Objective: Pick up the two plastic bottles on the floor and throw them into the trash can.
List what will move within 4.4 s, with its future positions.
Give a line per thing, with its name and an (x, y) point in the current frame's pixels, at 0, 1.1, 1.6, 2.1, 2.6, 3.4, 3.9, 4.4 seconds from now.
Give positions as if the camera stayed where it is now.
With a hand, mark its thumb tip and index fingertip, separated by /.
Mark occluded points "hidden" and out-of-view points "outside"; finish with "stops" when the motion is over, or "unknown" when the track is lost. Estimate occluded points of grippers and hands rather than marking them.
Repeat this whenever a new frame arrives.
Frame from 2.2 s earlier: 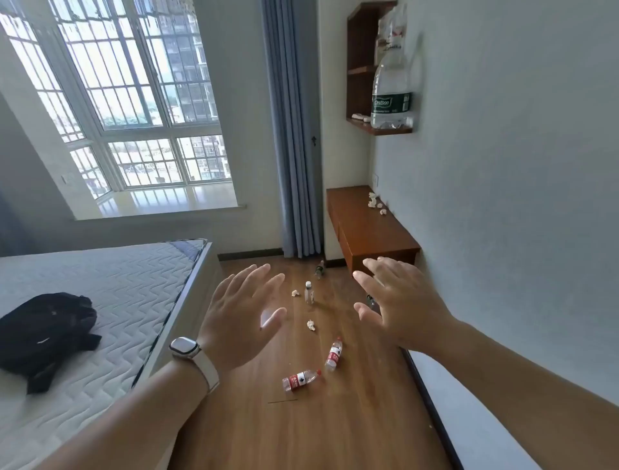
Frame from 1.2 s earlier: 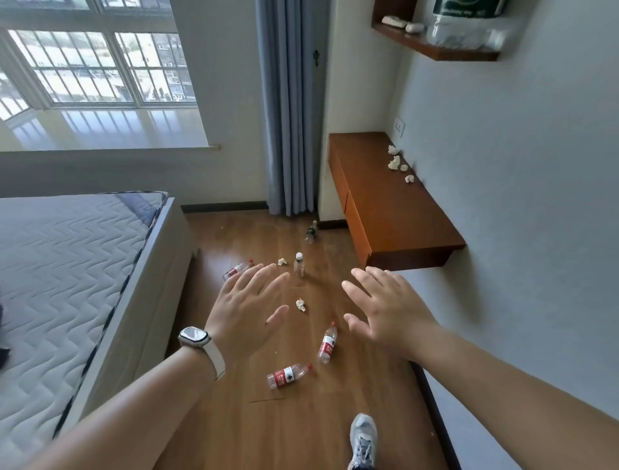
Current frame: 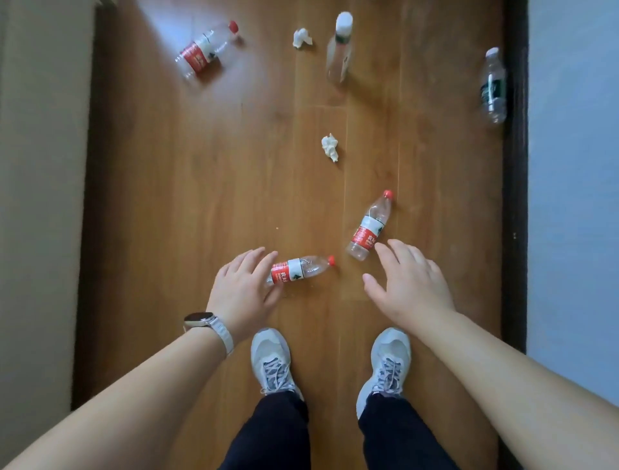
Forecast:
clear bottle with red cap and red label: (295, 268) (292, 247) (241, 250) hidden hidden hidden hidden hidden
clear bottle with red cap and red label: (370, 226) (363, 219) (346, 204) hidden hidden hidden hidden hidden
left hand: (278, 282)/(273, 257) (292, 263)/(284, 238) (249, 280)/(233, 246) unknown
right hand: (367, 269)/(379, 237) (351, 232)/(368, 224) (331, 243)/(359, 201) unknown

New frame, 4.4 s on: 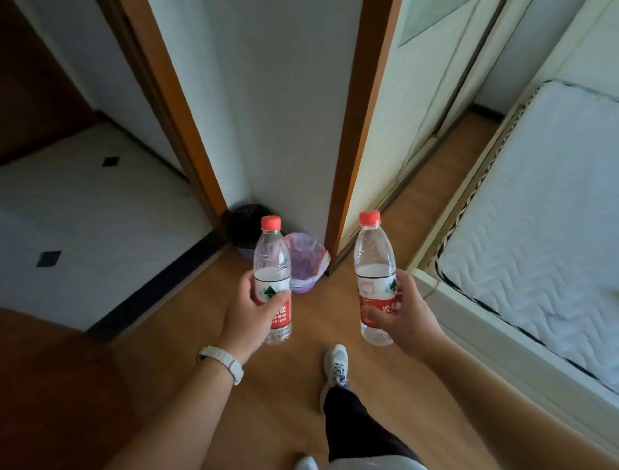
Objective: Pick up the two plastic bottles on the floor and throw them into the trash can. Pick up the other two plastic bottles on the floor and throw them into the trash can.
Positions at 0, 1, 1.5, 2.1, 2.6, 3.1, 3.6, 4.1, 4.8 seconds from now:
clear bottle with red cap and red label: (273, 281) (240, 175) (194, 154) (226, 193) (239, 221) (243, 222) (243, 222) hidden hidden
clear bottle with red cap and red label: (375, 279) (301, 168) (238, 156) (256, 193) (255, 217) (252, 218) (252, 218) hidden hidden
left hand: (289, 292)/(270, 271) (251, 179)/(239, 169) (199, 159)/(194, 149) (230, 196)/(225, 191) (243, 223)/(236, 223) (229, 199)/(228, 193) (204, 147)/(207, 138) (209, 113)/(220, 107) (356, 207)/(377, 195)
right hand: (362, 309)/(383, 272) (294, 183)/(308, 172) (230, 171)/(249, 164) (251, 205)/(262, 200) (250, 226)/(262, 220) (249, 206)/(255, 204) (233, 149)/(244, 147) (231, 127)/(250, 125) (393, 238)/(419, 233)

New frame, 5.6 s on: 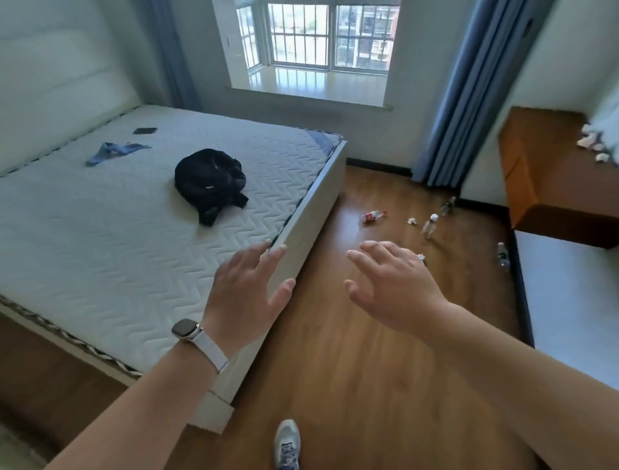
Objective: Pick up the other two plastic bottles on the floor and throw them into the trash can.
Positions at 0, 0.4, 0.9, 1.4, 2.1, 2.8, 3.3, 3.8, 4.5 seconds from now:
left hand: (290, 281)/(280, 250) (285, 201)/(287, 181) (316, 168)/(320, 156) (380, 131)/(381, 121) (379, 114)/(382, 111) (393, 113)/(395, 113) (424, 121)/(427, 116) (410, 163)/(413, 161) (384, 215)/(383, 208)
right hand: (351, 284)/(356, 259) (335, 211)/(349, 197) (370, 172)/(385, 168) (424, 144)/(433, 144) (416, 114)/(428, 118) (421, 119)/(429, 124) (445, 126)/(450, 131) (433, 169)/(438, 173) (425, 223)/(439, 225)

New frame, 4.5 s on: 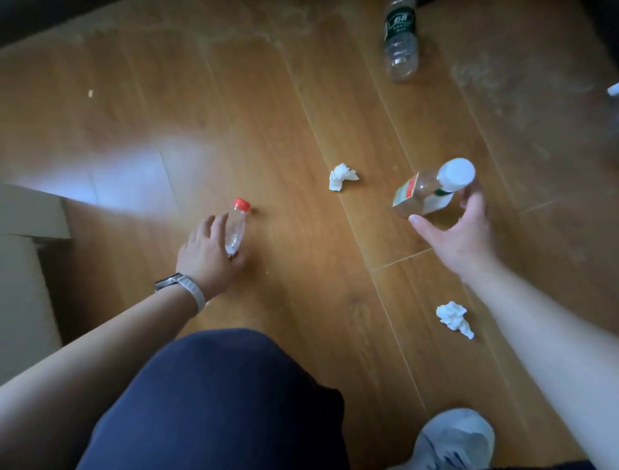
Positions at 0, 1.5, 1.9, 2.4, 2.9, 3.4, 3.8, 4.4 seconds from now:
clear bottle with red cap and red label: (233, 234) (188, 307) hidden hidden hidden hidden hidden hidden
squarish clear bottle with white cap: (430, 190) outside hidden hidden hidden hidden hidden hidden

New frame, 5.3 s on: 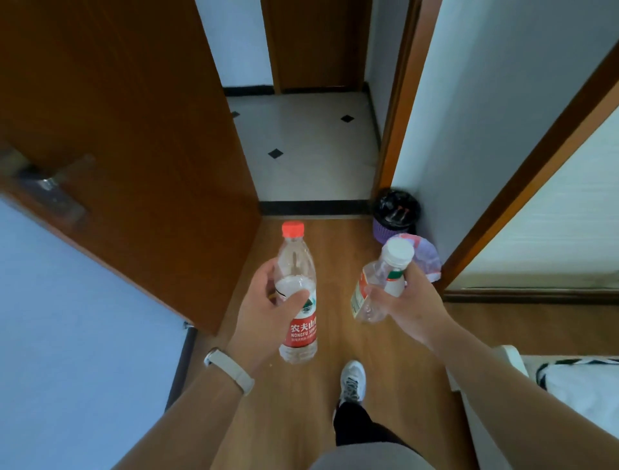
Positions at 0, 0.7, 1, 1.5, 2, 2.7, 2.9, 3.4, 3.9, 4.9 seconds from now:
clear bottle with red cap and red label: (296, 293) (375, 188) (387, 181) (357, 136) (369, 130) (399, 141) (398, 157) (395, 190) (394, 205) (390, 209)
squarish clear bottle with white cap: (381, 279) (450, 194) (452, 198) (415, 146) (418, 139) (429, 152) (425, 162) (406, 199) (401, 204) (401, 204)
left hand: (305, 289)/(287, 262) (397, 175)/(386, 156) (405, 169)/(398, 153) (367, 118)/(364, 109) (379, 114)/(376, 107) (409, 128)/(407, 123) (406, 146)/(406, 141) (396, 185)/(398, 177) (393, 200)/(396, 196) (410, 107)/(420, 109)
right hand: (365, 292)/(377, 267) (439, 190)/(457, 182) (439, 191)/(456, 189) (407, 138)/(419, 144) (409, 133)/(423, 137) (424, 144)/(437, 152) (420, 155)/(432, 163) (400, 193)/(412, 200) (397, 209)/(407, 214) (417, 114)/(430, 121)

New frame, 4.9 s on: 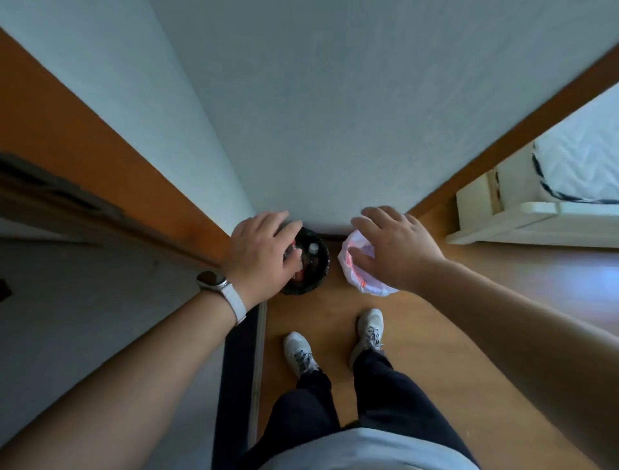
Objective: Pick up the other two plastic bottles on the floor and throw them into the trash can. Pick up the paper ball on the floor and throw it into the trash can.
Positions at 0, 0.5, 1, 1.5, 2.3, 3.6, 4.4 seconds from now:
left hand: (295, 251)/(293, 227) (452, 250)/(452, 207) outside outside outside outside outside
right hand: (351, 248)/(354, 223) (543, 269)/(535, 229) outside outside outside outside outside

